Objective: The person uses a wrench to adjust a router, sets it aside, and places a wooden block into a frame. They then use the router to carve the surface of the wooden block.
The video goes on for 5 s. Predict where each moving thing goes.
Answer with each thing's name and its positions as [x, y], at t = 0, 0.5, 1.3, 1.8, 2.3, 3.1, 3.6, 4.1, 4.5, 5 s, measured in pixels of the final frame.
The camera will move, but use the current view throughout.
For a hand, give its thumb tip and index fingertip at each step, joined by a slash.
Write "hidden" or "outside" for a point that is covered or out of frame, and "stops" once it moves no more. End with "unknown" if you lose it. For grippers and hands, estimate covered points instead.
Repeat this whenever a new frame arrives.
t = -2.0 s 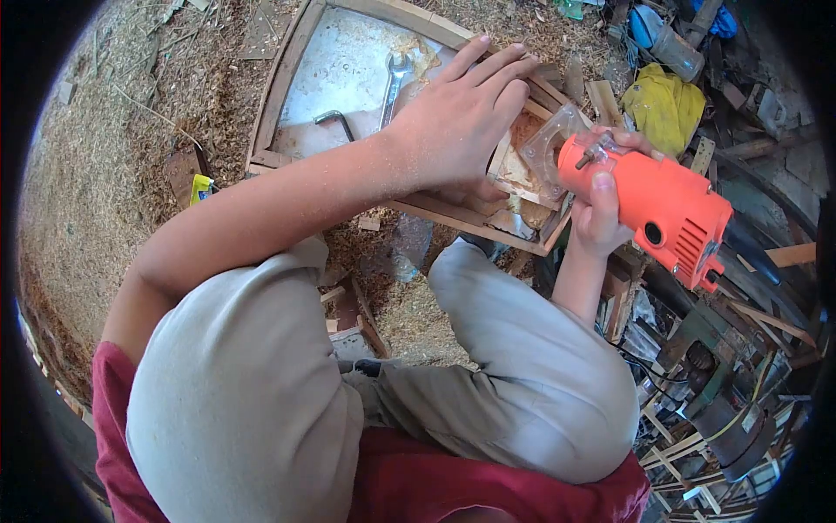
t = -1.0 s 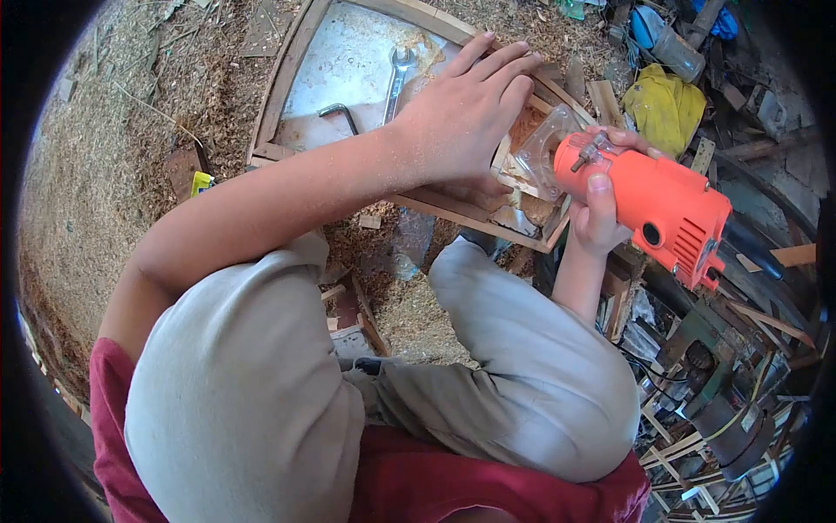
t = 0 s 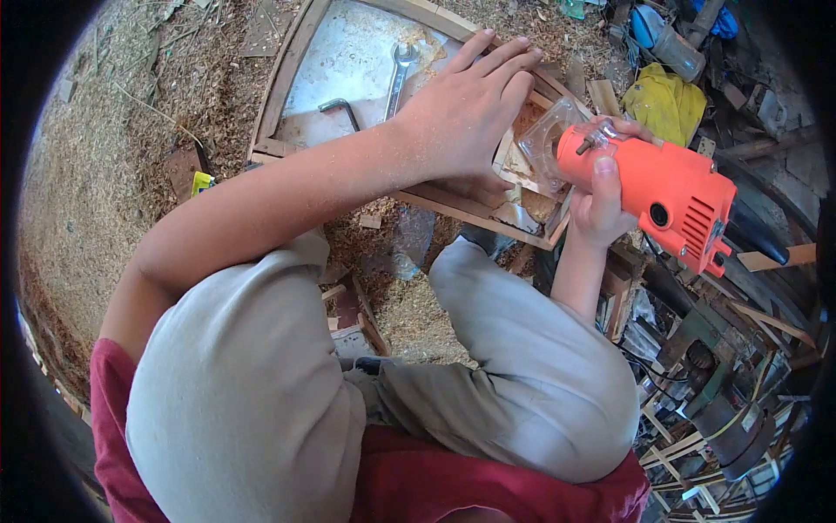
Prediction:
orange trim router: [643, 183] [645, 181] [651, 185] [652, 189] [653, 194] [672, 219] [687, 238] [687, 249] [680, 241] [683, 241]
carved wooden block: [525, 148] [525, 146] [527, 149] [527, 149] [528, 148] [532, 153] [539, 158] [581, 116] [584, 83] [560, 86]
left hand: [493, 168]/[524, 73] [492, 167]/[519, 78] [495, 170]/[519, 76] [497, 168]/[519, 76] [496, 166]/[518, 80] [496, 174]/[523, 83] [506, 188]/[545, 87] [559, 154]/[633, 79] [553, 127]/[613, 67] [534, 128]/[584, 66]
right hand: [600, 154]/[650, 132] [606, 151]/[644, 128] [609, 148]/[658, 136] [616, 160]/[662, 142] [617, 164]/[661, 148] [651, 195]/[695, 177] [686, 222]/[698, 204] [679, 227]/[694, 219] [669, 219]/[690, 206] [672, 218]/[684, 207]

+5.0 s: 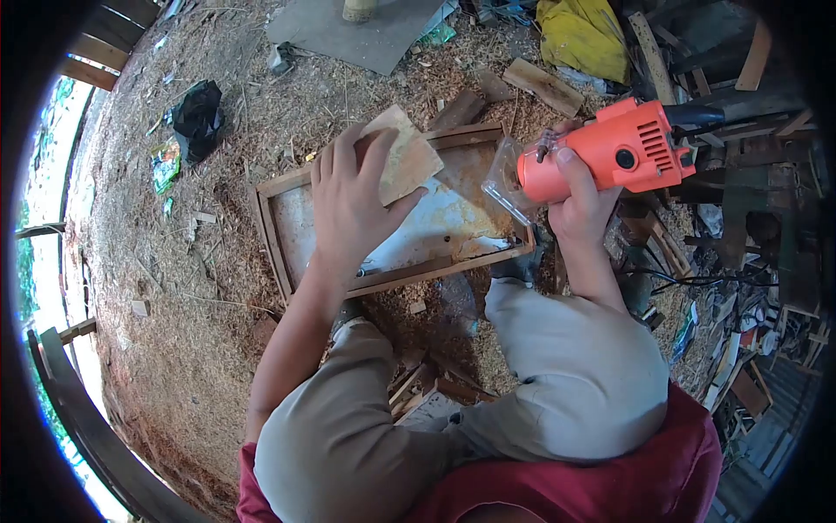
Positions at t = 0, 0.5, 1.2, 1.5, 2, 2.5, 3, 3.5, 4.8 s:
orange trim router: [598, 156] [595, 153] [586, 149] [585, 149] [592, 152] [594, 153] [594, 161] [547, 176] [499, 190]
carved wooden block: [397, 156] [389, 172] [375, 211] [381, 206] [394, 198] [400, 199] [419, 195] [427, 197] [420, 201]
left hand: [414, 191]/[391, 132] [412, 210]/[348, 132] [386, 255]/[371, 187] [393, 247]/[390, 194] [405, 241]/[403, 189] [406, 241]/[405, 191] [424, 237]/[425, 175] [429, 234]/[386, 154] [421, 236]/[380, 164]
right hand: [561, 151]/[577, 126] [556, 151]/[571, 126] [549, 147]/[571, 114] [546, 150]/[571, 111] [555, 150]/[578, 114] [558, 150]/[582, 110] [558, 163]/[579, 116] [509, 195]/[528, 122] [467, 208]/[477, 138]

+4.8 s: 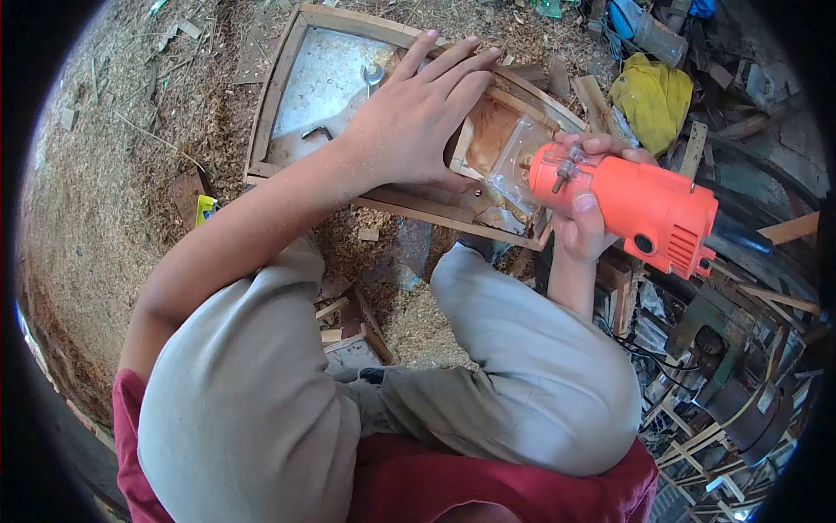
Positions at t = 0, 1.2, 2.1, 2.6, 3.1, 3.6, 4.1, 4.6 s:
orange trim router: [622, 201] [665, 227] [679, 250] [632, 227] [608, 223] [604, 222] [603, 217] [605, 211]
carved wooden block: [496, 141] [511, 158] [517, 165] [512, 164] [503, 157] [505, 154] stops
left hand: [465, 174]/[486, 76] [495, 220]/[523, 96] [485, 206]/[549, 121] [477, 204]/[501, 95] [475, 196]/[488, 95] [478, 194]/[484, 92] [475, 192]/[486, 90] [467, 187]/[480, 88]
right hand: [579, 193]/[631, 144] [648, 215]/[686, 187] [666, 250]/[707, 212] [584, 218]/[646, 176] [553, 216]/[627, 170] [554, 214]/[621, 168] [549, 204]/[620, 162] [557, 199]/[618, 155]

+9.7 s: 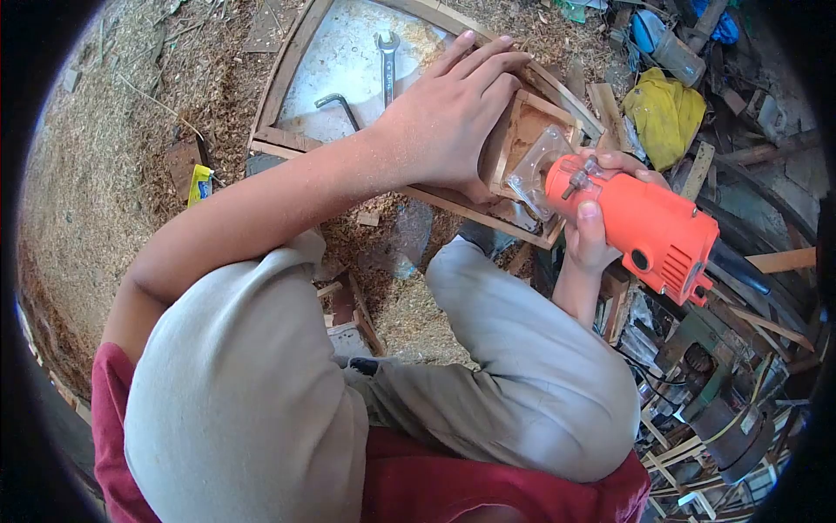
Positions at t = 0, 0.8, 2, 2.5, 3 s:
right hand: [579, 197]/[647, 169] [570, 200]/[645, 161] [582, 189]/[644, 152] [583, 192]/[645, 158] [583, 197]/[647, 167]

